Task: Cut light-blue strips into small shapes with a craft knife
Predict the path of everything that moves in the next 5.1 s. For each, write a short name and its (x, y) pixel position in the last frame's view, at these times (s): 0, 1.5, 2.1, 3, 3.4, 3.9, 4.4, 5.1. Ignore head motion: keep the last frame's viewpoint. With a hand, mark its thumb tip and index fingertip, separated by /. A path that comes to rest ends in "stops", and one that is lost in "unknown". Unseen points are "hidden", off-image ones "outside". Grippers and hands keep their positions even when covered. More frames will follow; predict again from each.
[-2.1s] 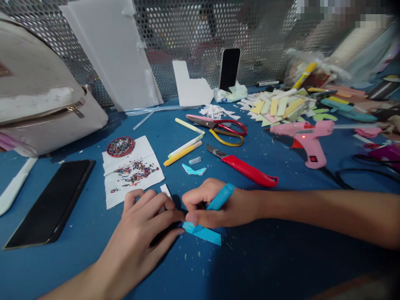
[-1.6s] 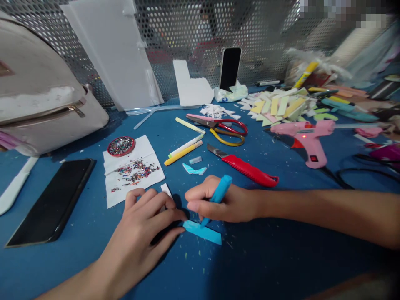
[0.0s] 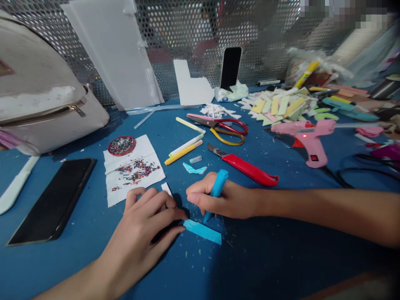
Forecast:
blue marker pen: (216, 193) (215, 196) (215, 198) (220, 189) (223, 185) (221, 195) (217, 200) (218, 197)
light-blue rectangular strip: (203, 232) (203, 233) (203, 233) (195, 243) (195, 238) (190, 230) (187, 226) (188, 225)
left hand: (182, 223)/(190, 213) (181, 222)/(187, 216) (181, 220)/(189, 214) (197, 250)/(184, 216) (196, 258)/(199, 215) (185, 239)/(188, 209) (179, 227)/(186, 202) (179, 226)/(184, 200)
right hand: (185, 202)/(208, 210) (185, 206)/(209, 215) (185, 206)/(207, 215) (187, 189)/(208, 209) (192, 179)/(211, 203) (189, 204)/(208, 211) (190, 219)/(208, 214) (188, 205)/(210, 207)

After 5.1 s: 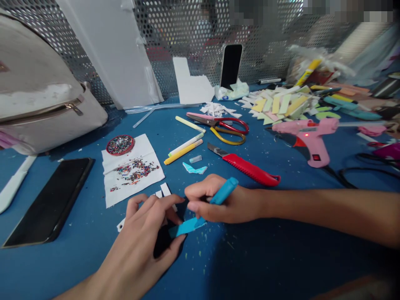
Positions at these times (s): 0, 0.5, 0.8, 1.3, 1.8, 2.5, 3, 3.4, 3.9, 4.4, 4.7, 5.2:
blue marker pen: (219, 198) (220, 192) (219, 199) (221, 199) (218, 191) (218, 194) (219, 195) (219, 186) (218, 188) (220, 190) (220, 190) (219, 193)
left hand: (179, 228)/(184, 201) (179, 227)/(183, 204) (179, 227)/(183, 206) (179, 227)/(183, 208) (179, 227)/(183, 209) (179, 226)/(184, 211) (178, 227)/(184, 212) stops
right hand: (188, 206)/(211, 208) (190, 200)/(212, 204) (189, 203)/(212, 205) (190, 207)/(212, 208) (189, 201)/(212, 206) (189, 201)/(213, 206) (189, 199)/(213, 205) (190, 192)/(214, 201) (190, 194)/(215, 202) stops

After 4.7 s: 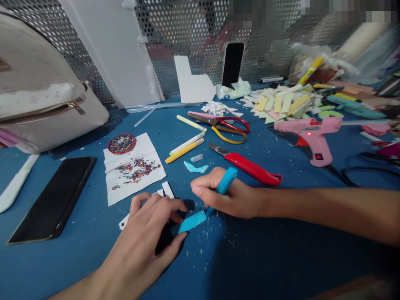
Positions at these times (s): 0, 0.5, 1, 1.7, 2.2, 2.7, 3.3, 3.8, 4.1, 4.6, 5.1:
right hand: (193, 194)/(218, 201) (192, 195)/(215, 202) (192, 197)/(216, 204) (191, 199)/(215, 203) (192, 194)/(216, 201) (192, 192)/(215, 200) (193, 204)/(218, 206) (194, 205)/(219, 205) (192, 199)/(216, 203) (191, 192)/(215, 199) (192, 196)/(215, 202)

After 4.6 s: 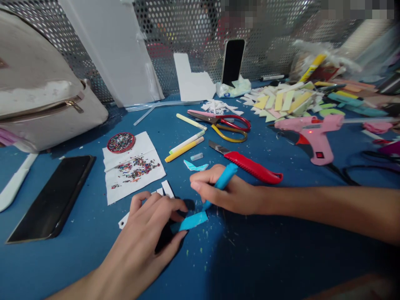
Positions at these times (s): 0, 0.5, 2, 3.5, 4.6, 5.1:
blue marker pen: (221, 185) (221, 190) (222, 195) stops
right hand: (191, 191)/(215, 198) (191, 195)/(215, 201) (191, 199)/(214, 202) (191, 201)/(213, 204) (190, 204)/(213, 205) (190, 200)/(212, 206)

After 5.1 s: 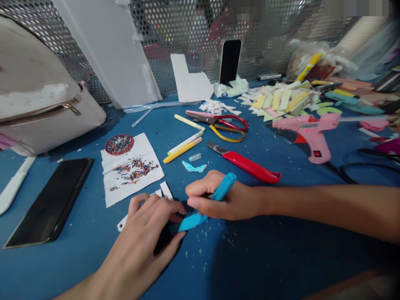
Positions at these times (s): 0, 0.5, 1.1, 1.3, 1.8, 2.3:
right hand: (188, 201)/(210, 206) (187, 199)/(211, 205) (189, 195)/(211, 202) (189, 196)/(213, 202) (190, 198)/(215, 202) (189, 191)/(213, 199)

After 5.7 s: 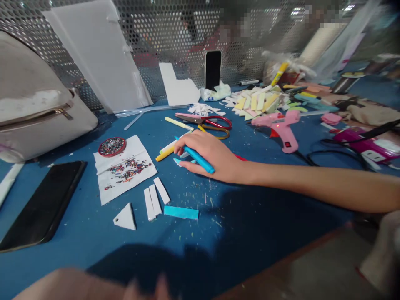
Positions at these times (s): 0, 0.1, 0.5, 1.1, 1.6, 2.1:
blue marker pen: (196, 157) (198, 156) (202, 163) (216, 187) (222, 186) (216, 193)
light-blue rectangular strip: (181, 212) (181, 212) (181, 214) (174, 173) (177, 178) (176, 176)
light-blue angular cutout: (179, 163) (181, 164) (185, 165) (195, 183) (200, 182) (192, 197)
right hand: (183, 164)/(178, 156) (186, 170)/(182, 154) (193, 172)/(189, 163) (204, 191)/(200, 181) (209, 192)/(205, 180) (197, 200)/(193, 189)

